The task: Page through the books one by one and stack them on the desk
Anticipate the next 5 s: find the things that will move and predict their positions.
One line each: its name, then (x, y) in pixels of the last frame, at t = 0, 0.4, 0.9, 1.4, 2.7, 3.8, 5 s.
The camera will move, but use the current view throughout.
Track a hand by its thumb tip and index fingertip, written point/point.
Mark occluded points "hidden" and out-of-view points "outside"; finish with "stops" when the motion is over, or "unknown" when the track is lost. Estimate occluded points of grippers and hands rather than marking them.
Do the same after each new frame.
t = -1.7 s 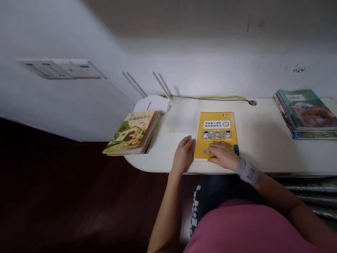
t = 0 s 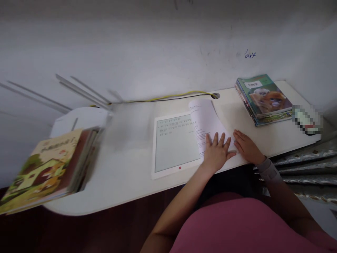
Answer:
orange and yellow workbook: (191, 142) (192, 140) (191, 141) (192, 141) (198, 140) (196, 137) (203, 136)
left hand: (235, 153)/(231, 138) (241, 158)/(235, 141) (235, 159)/(228, 142) (239, 159)/(233, 141) (218, 117)/(214, 111) (217, 150)/(212, 132) (221, 142)/(212, 126)
right hand: (235, 143)/(231, 134) (237, 141)/(234, 130) (233, 146)/(230, 137) (238, 142)/(233, 134) (233, 146)/(229, 137) (235, 137)/(235, 123) (234, 140)/(234, 125)

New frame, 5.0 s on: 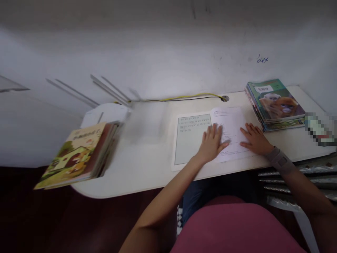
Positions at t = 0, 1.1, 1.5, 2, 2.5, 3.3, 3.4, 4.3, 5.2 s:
orange and yellow workbook: (210, 137) (215, 136) (219, 136) (219, 137) (219, 135) (212, 136) (217, 133) (237, 135) (237, 135)
clear plastic book cover: (237, 134) (212, 136) (213, 137) (211, 138) (194, 140) stops
left hand: (227, 144)/(219, 128) (185, 149)/(174, 136) (185, 150)/(176, 137) (184, 148)/(180, 138) (189, 146)/(185, 139) (187, 137)/(196, 134) (214, 146)/(214, 131) (174, 160)/(175, 148) (227, 156)/(217, 140)
right hand: (240, 143)/(241, 129) (227, 152)/(226, 137) (231, 151)/(230, 137) (229, 149)/(228, 138) (215, 158)/(214, 144) (218, 149)/(212, 135) (241, 133)/(225, 123) (259, 142)/(252, 126) (254, 142)/(256, 133)

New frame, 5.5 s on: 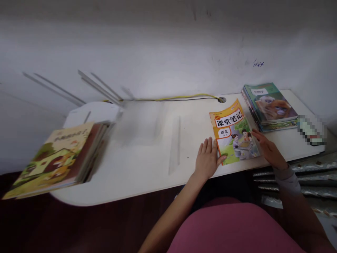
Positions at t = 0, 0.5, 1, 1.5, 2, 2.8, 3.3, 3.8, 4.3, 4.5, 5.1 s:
orange and yellow workbook: (234, 134) (228, 136) (225, 137) (226, 137) (224, 138) (224, 138) (223, 139) (219, 139) (216, 141) stops
clear plastic book cover: (194, 141) (194, 141) (180, 138) (182, 139) (179, 138) (178, 146) stops
left hand: (225, 156)/(215, 141) (189, 153)/(184, 142) (196, 155)/(186, 143) (199, 157)/(187, 144) (201, 157)/(187, 143) (227, 154)/(221, 136) (226, 157)/(226, 145) (225, 158)/(220, 144) (222, 158)/(217, 143) (220, 158)/(213, 143) (221, 157)/(207, 143)
right hand: (256, 142)/(249, 133) (206, 153)/(203, 142) (199, 153)/(196, 144) (202, 121)/(202, 109) (199, 124)/(199, 116) (210, 127)/(208, 115) (210, 129)/(207, 120) (207, 135)/(204, 121) (201, 133)/(200, 119) (202, 133)/(202, 119) (202, 131)/(203, 115)

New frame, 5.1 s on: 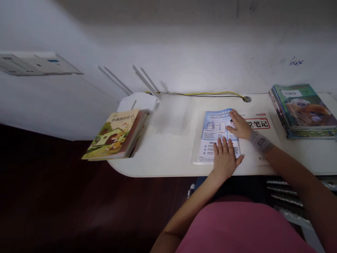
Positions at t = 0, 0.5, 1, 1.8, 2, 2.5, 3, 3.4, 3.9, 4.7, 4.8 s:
orange and yellow workbook: (237, 136) (237, 136) (236, 135) (237, 135) (237, 138) (235, 136) (236, 136) (234, 135) (236, 137) (236, 144) (236, 144)
clear plastic book cover: (203, 138) (203, 138) (202, 133) (202, 134) (202, 136) (198, 135) (197, 137) (197, 135) (200, 136) (206, 150) (206, 152)
left hand: (242, 156)/(229, 140) (243, 153)/(230, 138) (208, 150)/(194, 138) (202, 153)/(190, 139) (207, 157)/(195, 143) (209, 166)/(196, 150) (208, 166)/(198, 151) (208, 167)/(199, 152) (208, 168)/(199, 152) (200, 151)/(194, 139) (198, 151)/(192, 141)
right hand: (225, 127)/(227, 112) (224, 127)/(228, 113) (222, 128)/(228, 114) (222, 135)/(226, 120) (215, 142)/(215, 127) (198, 151)/(191, 136) (199, 120)/(198, 112) (197, 160)/(191, 145) (197, 119)/(198, 108) (232, 162)/(228, 143) (234, 162)/(230, 143)

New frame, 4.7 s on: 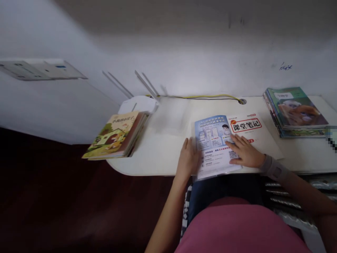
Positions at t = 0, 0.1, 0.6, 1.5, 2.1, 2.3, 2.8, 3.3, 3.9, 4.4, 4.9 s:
orange and yellow workbook: (232, 143) (232, 143) (231, 140) (250, 137) (247, 138) (247, 137) (246, 137) (247, 137) (243, 137) (245, 139) (246, 138)
clear plastic book cover: (202, 149) (202, 151) (201, 140) (250, 144) (248, 141) (247, 140) (247, 138) (247, 139) (243, 137) (245, 139) (246, 139)
left hand: (196, 150)/(191, 139) (194, 151)/(189, 141) (196, 139)/(191, 144) (253, 141)/(249, 124) (251, 140)/(247, 125) (252, 140)/(248, 125) (264, 153)/(261, 135) (264, 155)/(263, 142) (268, 165)/(272, 153) (269, 171)/(270, 163) (226, 131)/(223, 127)
right hand: (228, 161)/(224, 142) (229, 161)/(226, 143) (221, 157)/(221, 140) (263, 129)/(259, 129) (259, 119)/(256, 114) (259, 119)/(257, 116) (259, 121)/(256, 122) (259, 128)/(261, 132) (245, 122)/(245, 114) (248, 129)/(251, 120) (255, 161)/(259, 144)

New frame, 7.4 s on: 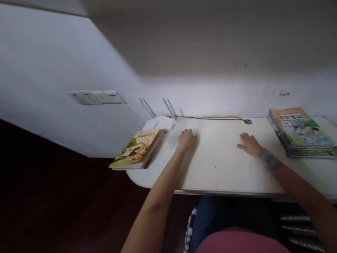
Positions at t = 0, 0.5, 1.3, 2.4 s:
clear plastic book cover: (184, 135) (186, 136) (227, 146) (232, 151)
left hand: (195, 136)/(193, 132) (188, 132)/(188, 130) (204, 154)/(209, 150) (133, 153)/(122, 158)
right hand: (239, 145)/(240, 136) (239, 144)/(239, 136) (256, 167)/(247, 160) (253, 159)/(250, 149)

